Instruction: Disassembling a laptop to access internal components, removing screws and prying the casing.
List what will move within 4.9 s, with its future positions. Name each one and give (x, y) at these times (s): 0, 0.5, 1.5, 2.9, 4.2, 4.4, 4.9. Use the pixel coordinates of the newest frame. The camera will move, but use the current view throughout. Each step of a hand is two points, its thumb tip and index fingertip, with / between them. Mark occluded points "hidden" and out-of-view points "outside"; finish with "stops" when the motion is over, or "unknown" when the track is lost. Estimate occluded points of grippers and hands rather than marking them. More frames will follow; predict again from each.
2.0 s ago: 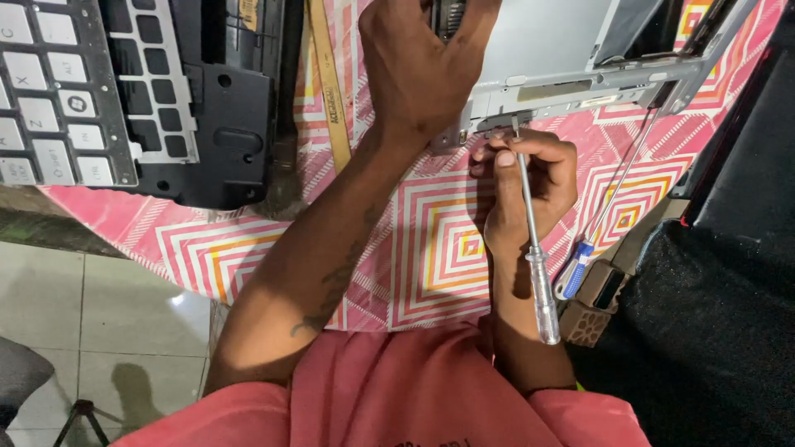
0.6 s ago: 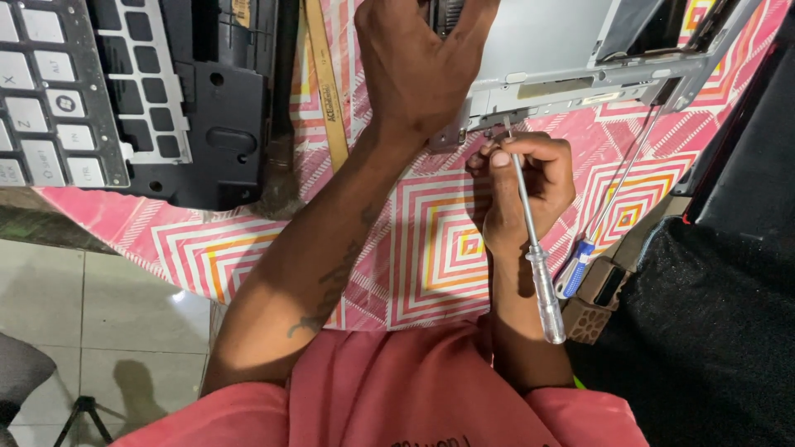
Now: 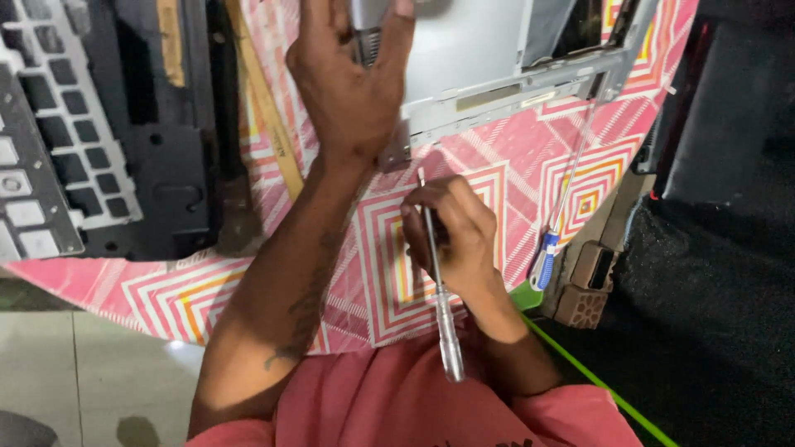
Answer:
clear-handled screwdriver: (439, 279) (406, 279) (370, 245) stops
silver laptop bottom case with blue motherboard: (497, 35) (512, 20) (504, 9) (513, 6) (523, 9) (528, 2) outside
brown laptop screen with gray palm rest assembly: (559, 31) (594, 18) (580, 9) (578, 11) outside outside outside
left hand: outside/(354, 35) outside (403, 4)/outside (348, 8)/outside outside outside (362, 46)/(363, 23)
right hand: (410, 202)/(409, 201) (438, 203)/(424, 206) (638, 50)/(633, 41) (524, 47)/(541, 11) (524, 10)/(550, 65) outside/(560, 63) outside/(567, 50)

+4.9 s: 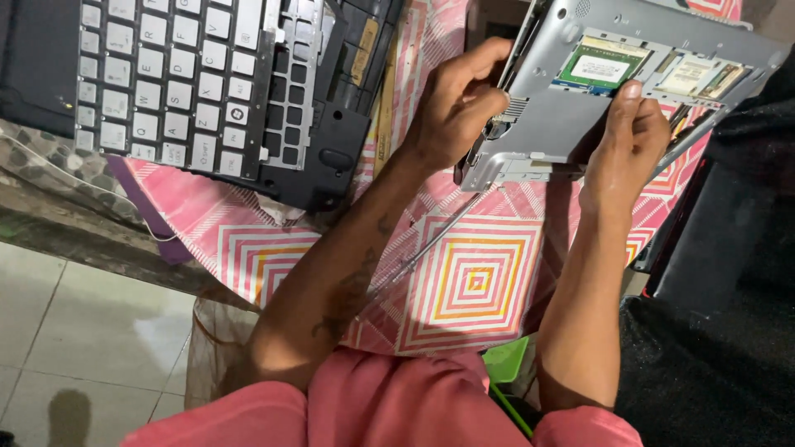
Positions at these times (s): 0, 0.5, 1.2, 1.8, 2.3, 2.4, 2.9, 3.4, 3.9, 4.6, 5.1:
silver laptop bottom case with blue motherboard: (627, 97) (628, 94) (619, 97) (624, 104) (619, 105) (620, 104) (645, 114) (651, 136) (652, 148) (667, 103) (659, 122)
brown laptop screen with gray palm rest assembly: (524, 37) (527, 44) (549, 34) (566, 44) (548, 51) (547, 48) (546, 61) (565, 75) (567, 81) (550, 67) (542, 73)
left hand: (499, 96)/(507, 81) (499, 95)/(522, 82) (515, 91)/(522, 34) (521, 91)/(519, 36) (494, 112)/(500, 88) (490, 117)/(501, 83) (493, 120)/(476, 119) (495, 113)/(470, 107) (494, 112)/(475, 104) (503, 111)/(474, 97) (507, 103)/(474, 95)
right hand: (635, 87)/(635, 141) (648, 97)/(642, 144) (645, 102)/(633, 146) (649, 106)/(636, 148) (649, 104)/(629, 143) (647, 102)/(631, 148) (679, 120)/(695, 97) (698, 146)/(729, 119) (724, 143)/(745, 106) (707, 86)/(700, 131) (688, 80)/(691, 148)

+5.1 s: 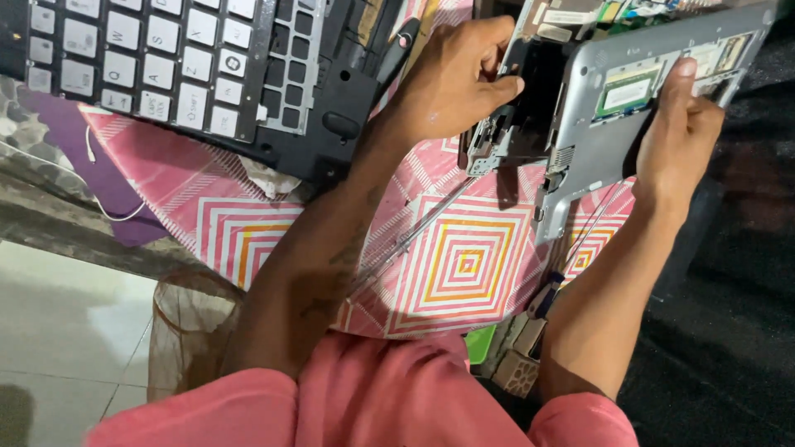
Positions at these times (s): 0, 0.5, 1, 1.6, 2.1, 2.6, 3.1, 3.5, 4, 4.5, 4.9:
silver laptop bottom case with blue motherboard: (656, 109) (653, 108) (651, 112) (648, 110) (662, 111) (669, 115) (671, 120) (686, 128) (692, 122) (721, 126) (735, 200)
brown laptop screen with gray palm rest assembly: (553, 50) (549, 51) (547, 54) (543, 53) (554, 68) (565, 68) (586, 38) (637, 37) (647, 33) (657, 30) (643, 96)
left hand: (513, 81)/(482, 70) (512, 80)/(482, 67) (513, 80)/(480, 68) (512, 80)/(484, 67) (507, 104)/(498, 76) (514, 112)/(517, 80) (505, 126)/(530, 83) (514, 119)/(557, 66) (543, 165)/(552, 54) (569, 83)/(540, 38) (549, 106)/(558, 47)
right hand: (688, 67)/(683, 136) (686, 68)/(681, 135) (686, 73)/(684, 137) (685, 71)/(683, 137) (698, 78)/(693, 141) (707, 87)/(692, 152) (705, 103)/(693, 161) (696, 116)/(693, 170) (678, 112)/(671, 166) (709, 117)/(691, 168) (766, 216)/(671, 188)

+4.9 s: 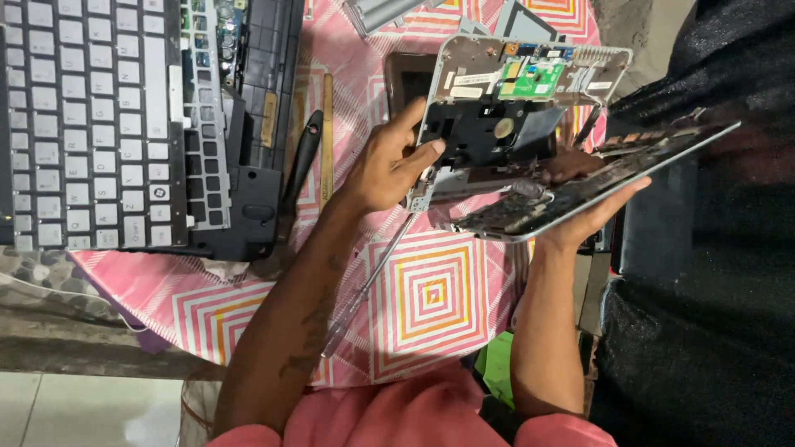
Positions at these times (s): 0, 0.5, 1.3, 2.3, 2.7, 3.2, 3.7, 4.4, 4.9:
silver laptop bottom case with blue motherboard: (590, 186) (564, 199) (512, 231) (469, 229) stops
brown laptop screen with gray palm rest assembly: (509, 118) (509, 101) (532, 106) (516, 162) (523, 171) (519, 207) (518, 191) (559, 190) (512, 197)
left hand: (436, 147)/(432, 99) (436, 131)/(447, 103) (453, 151)/(460, 127) (457, 225)/(445, 211) (459, 235)/(454, 240) (433, 275)/(424, 255) (421, 169)/(419, 156) (458, 215)/(471, 187) (446, 193)/(446, 171)
right hand: (646, 188)/(568, 184) (580, 190)/(554, 178) (563, 244)/(528, 196) (533, 309)/(518, 286) (583, 240)/(622, 217) (562, 257)/(586, 259) (561, 291)/(570, 266) (568, 341)/(543, 278) (420, 337)/(395, 277)

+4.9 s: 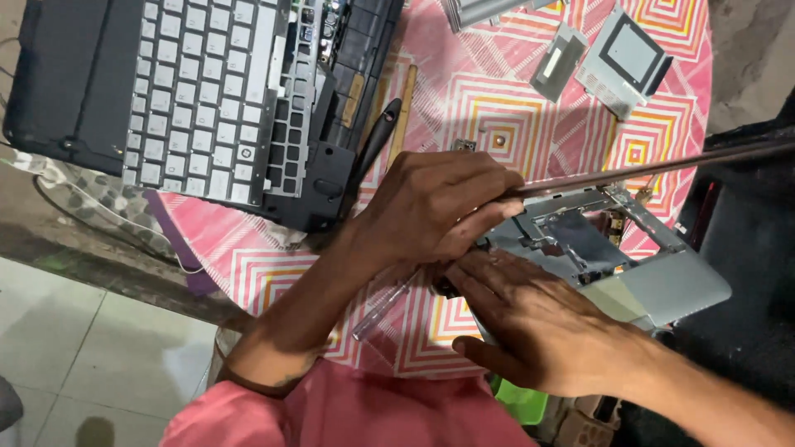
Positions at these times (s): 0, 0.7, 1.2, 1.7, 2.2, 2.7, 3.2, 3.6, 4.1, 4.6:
brown laptop screen with gray palm rest assembly: (584, 223) (563, 211) (583, 203) (599, 185) (600, 136) (615, 136) (604, 149) (615, 148) (574, 107) (572, 113)
left hand: (514, 206)/(518, 184) (503, 180)/(484, 184) (504, 184)/(490, 185) (510, 189)/(526, 155) (526, 165)/(516, 120) (550, 119)/(539, 85) (558, 154)/(541, 104) (539, 170)/(529, 107) (545, 96)/(524, 49) (545, 102)/(533, 71)
right hand: (454, 345)/(441, 279) (442, 353)/(434, 272) (600, 298)/(593, 271) (585, 250)/(594, 243) (553, 150)/(619, 118) (510, 293)/(523, 276) (532, 215)/(540, 199) (559, 203)/(549, 209) (527, 261)/(546, 234) (573, 198)/(569, 181)

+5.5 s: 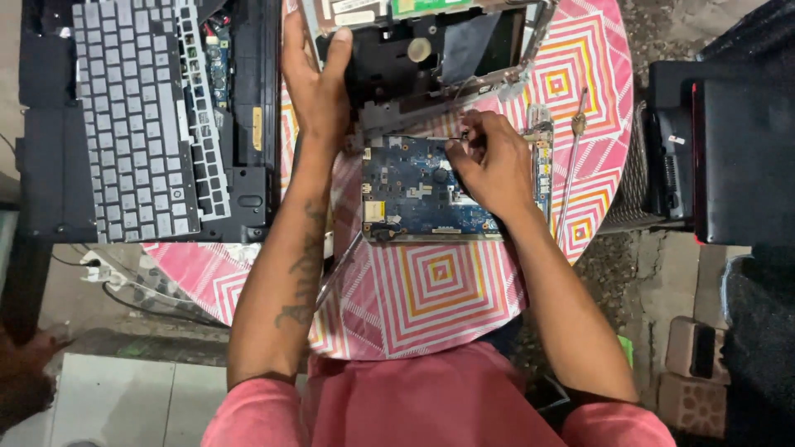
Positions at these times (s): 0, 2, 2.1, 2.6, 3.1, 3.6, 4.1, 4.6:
clear-handled screwdriver: (338, 267) (338, 267) (338, 267) hidden hidden hidden (363, 207) (328, 256)
silver laptop bottom case with blue motherboard: (453, 186) (471, 182) (471, 182) (472, 185) (477, 188) (472, 187) (453, 191) (456, 195)
brown laptop screen with gray palm rest assembly: (429, 43) (452, 56) stops
left hand: (341, 34)/(331, 9) (462, 89)/(468, 54) (447, 158)/(455, 107) (464, 238)/(462, 180) (507, 246)/(487, 194) (511, 245)/(478, 197) (421, 252)/(410, 232) (330, 271)/(331, 251)
right hand: (456, 149)/(466, 127) (555, 198)/(558, 178) (578, 215)/(582, 198) (545, 249)/(559, 236) (543, 241)/(554, 231) (550, 246)/(555, 234) (544, 246)/(551, 230) (540, 245)/(546, 232)

